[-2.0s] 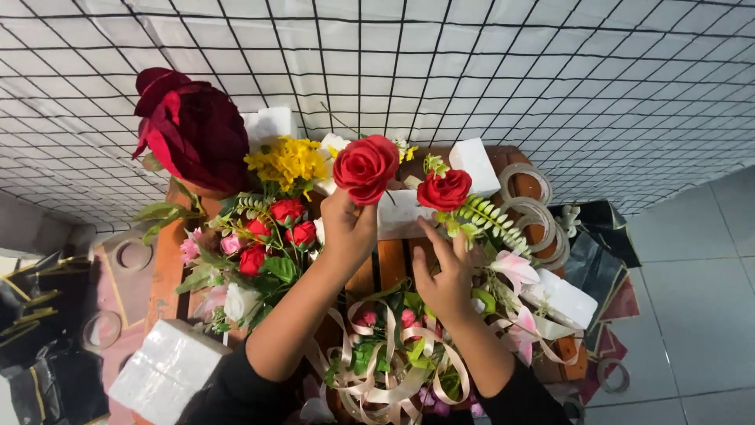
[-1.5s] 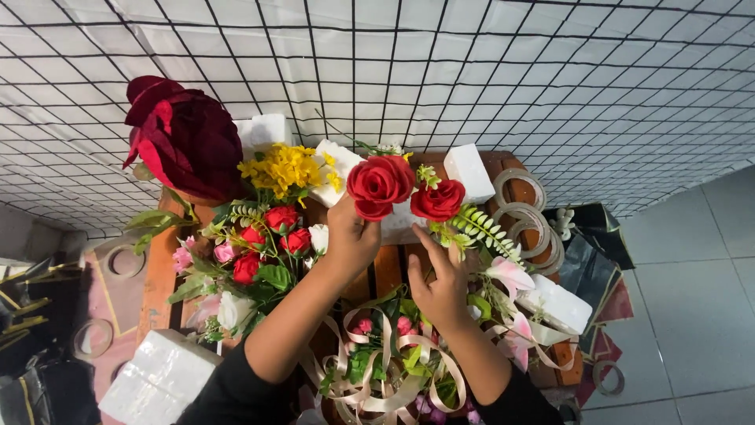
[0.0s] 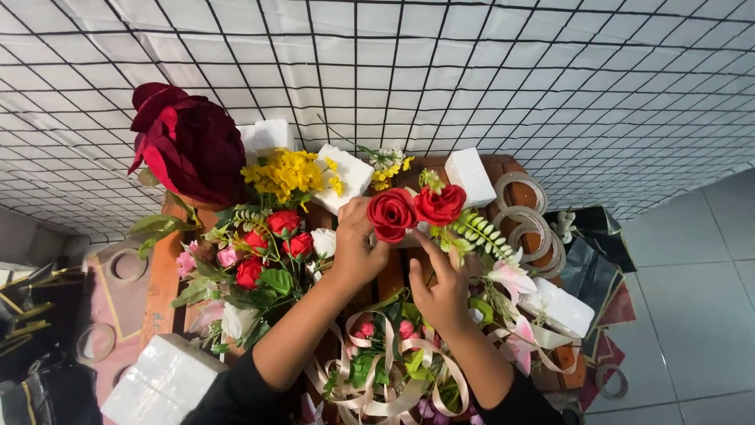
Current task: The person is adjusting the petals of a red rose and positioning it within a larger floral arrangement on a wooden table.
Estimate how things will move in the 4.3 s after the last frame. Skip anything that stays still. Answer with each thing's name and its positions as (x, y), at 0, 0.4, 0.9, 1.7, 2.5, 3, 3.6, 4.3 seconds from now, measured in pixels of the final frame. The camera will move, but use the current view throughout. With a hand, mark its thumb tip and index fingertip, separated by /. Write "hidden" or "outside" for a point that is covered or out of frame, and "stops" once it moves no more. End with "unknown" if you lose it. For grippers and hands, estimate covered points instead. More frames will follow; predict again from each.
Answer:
red rose: (283, 223) (283, 223) (295, 216) (221, 204) (369, 263) (384, 279) (370, 277) (371, 281)
left hand: (391, 219)/(396, 222) (385, 221)/(391, 213) (316, 244)/(310, 237) (264, 240)/(260, 237) (362, 273)/(368, 280) (375, 281)/(383, 278) (363, 277)/(377, 274) (357, 274)/(385, 278)
right hand: (414, 258)/(410, 233) (419, 253)/(411, 225) (412, 277)/(395, 275) (383, 303)/(373, 299) (407, 279)/(397, 273) (389, 284)/(380, 260) (377, 295)/(366, 254) (393, 274)/(373, 264)

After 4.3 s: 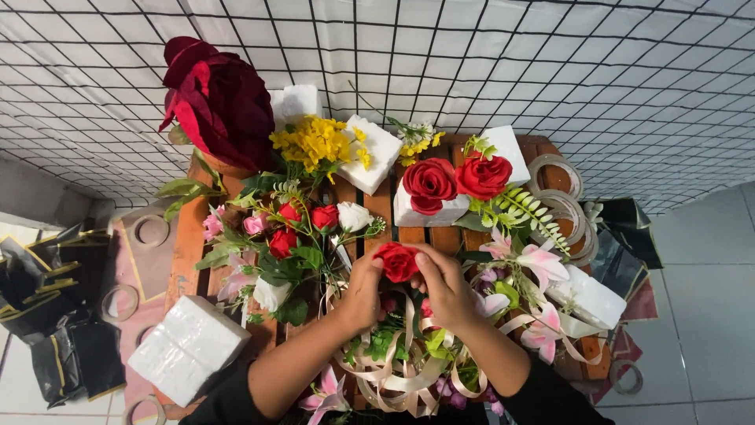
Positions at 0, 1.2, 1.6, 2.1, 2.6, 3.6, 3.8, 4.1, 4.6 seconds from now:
red rose: (398, 261) (399, 265) (400, 270) (403, 276) (412, 271) (402, 257) stops
left hand: (384, 253)/(412, 259) (391, 270)/(408, 245) (384, 251)/(395, 255) (383, 249)/(395, 263) (397, 257)/(417, 255) (390, 258)/(401, 237) (395, 260)/(401, 236) (391, 262)/(401, 235) (403, 265)/(403, 240)
right hand: (420, 256)/(399, 245) (414, 257)/(408, 252) (398, 264)/(399, 256) (412, 248)/(407, 257) (428, 244)/(420, 246) (405, 269)/(407, 234) (400, 273)/(404, 234) (406, 271)/(404, 233) (421, 249)/(411, 233)

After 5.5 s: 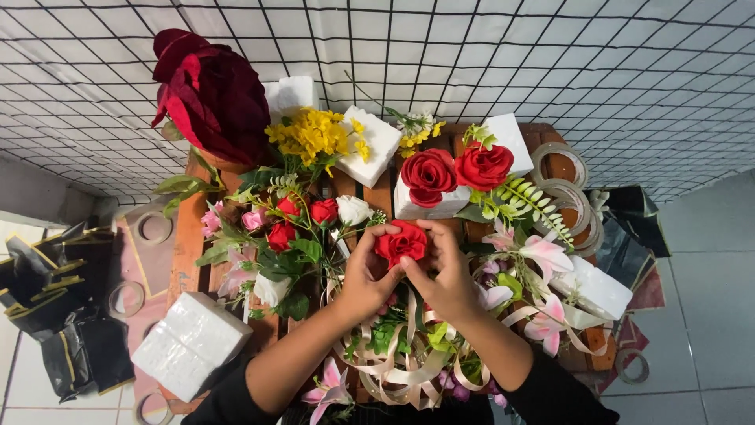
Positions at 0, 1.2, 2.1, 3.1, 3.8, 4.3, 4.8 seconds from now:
right hand: (401, 262)/(419, 223) (407, 266)/(424, 218) (428, 241)/(418, 223) (412, 257)/(411, 257) (411, 253)/(411, 257) (413, 263)/(408, 268) (418, 255)/(418, 263)

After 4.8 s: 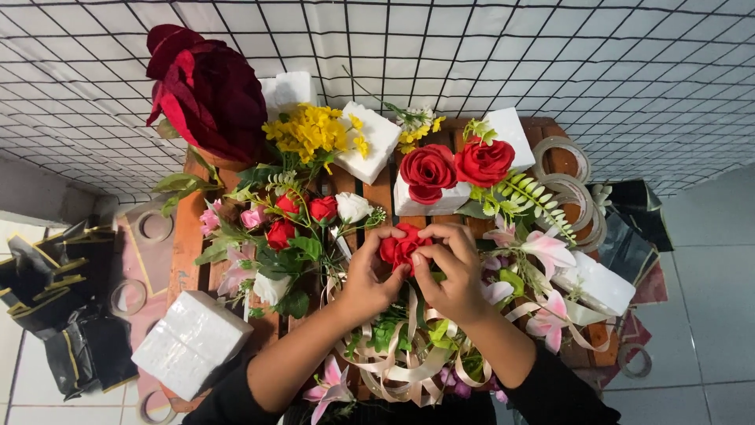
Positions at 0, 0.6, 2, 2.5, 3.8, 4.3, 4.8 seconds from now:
red rose: (402, 247) (405, 246) (403, 259) (405, 262) (398, 254) stops
left hand: (410, 262)/(404, 231) (408, 261)/(405, 233) (388, 246)/(414, 231) (402, 271)/(417, 237) (397, 252)/(406, 236) (391, 251)/(400, 237) (390, 240)/(392, 242)
right hand: (418, 252)/(418, 260) (405, 253)/(419, 255) (415, 243)/(412, 258) (403, 256)/(408, 252) (410, 255)/(405, 248) (413, 243)/(411, 242) (411, 254)/(409, 261)

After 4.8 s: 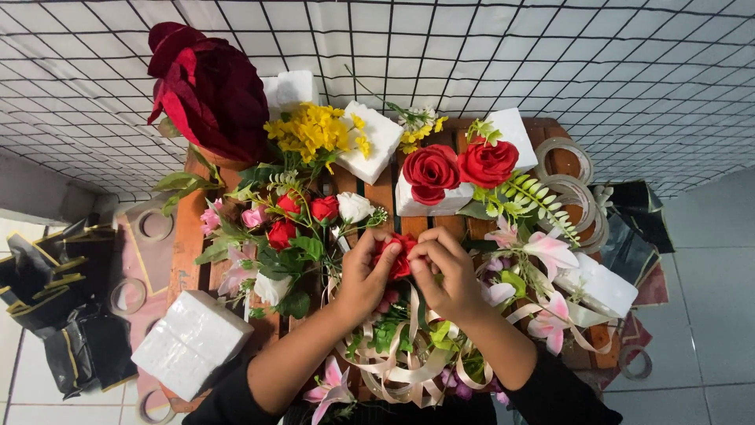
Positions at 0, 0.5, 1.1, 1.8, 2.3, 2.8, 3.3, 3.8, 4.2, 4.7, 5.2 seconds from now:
left hand: (392, 241)/(394, 243) (390, 235)/(391, 243) (391, 249)/(383, 240) (394, 242)/(387, 243) (381, 234)/(373, 234) (384, 246)/(392, 244) (397, 256)/(396, 243) (394, 253)/(395, 240) (388, 250)/(394, 239) (393, 252)/(394, 241) (384, 245)/(391, 238)
right hand: (414, 255)/(411, 262) (413, 259)/(409, 246) (418, 252)/(414, 230) (414, 254)/(412, 230) (417, 253)/(412, 262) (429, 240)/(424, 250) (420, 244)/(415, 235) (422, 246)/(415, 235) (424, 246)/(414, 241) (418, 249)/(413, 241) (414, 255)/(412, 240)

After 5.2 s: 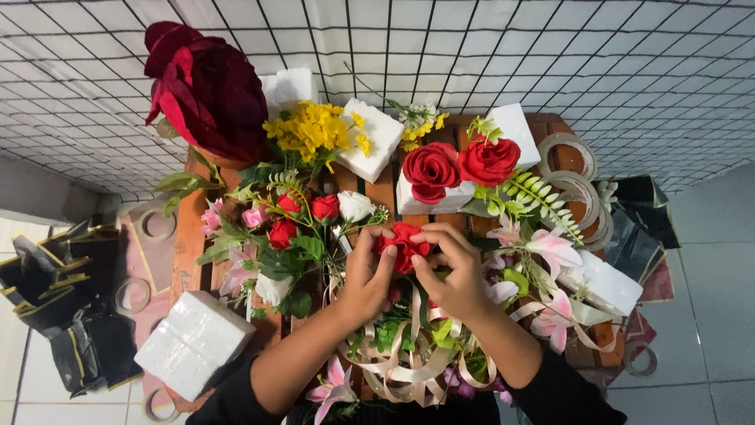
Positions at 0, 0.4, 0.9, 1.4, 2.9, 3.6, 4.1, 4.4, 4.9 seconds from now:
left hand: (385, 244)/(392, 237) (392, 247)/(394, 238) (401, 257)/(396, 242) (395, 247)/(399, 242) (396, 251)/(397, 239) (420, 276)/(409, 222) (398, 244)/(407, 238) (399, 245)/(409, 246) (392, 244)/(404, 242)
right hand: (414, 254)/(412, 240) (416, 256)/(414, 239) (420, 255)/(416, 238) (416, 250)/(411, 235) (410, 258)/(411, 238) (431, 239)/(430, 222) (422, 265)/(412, 257) (416, 253)/(410, 258) (412, 267)/(406, 279)

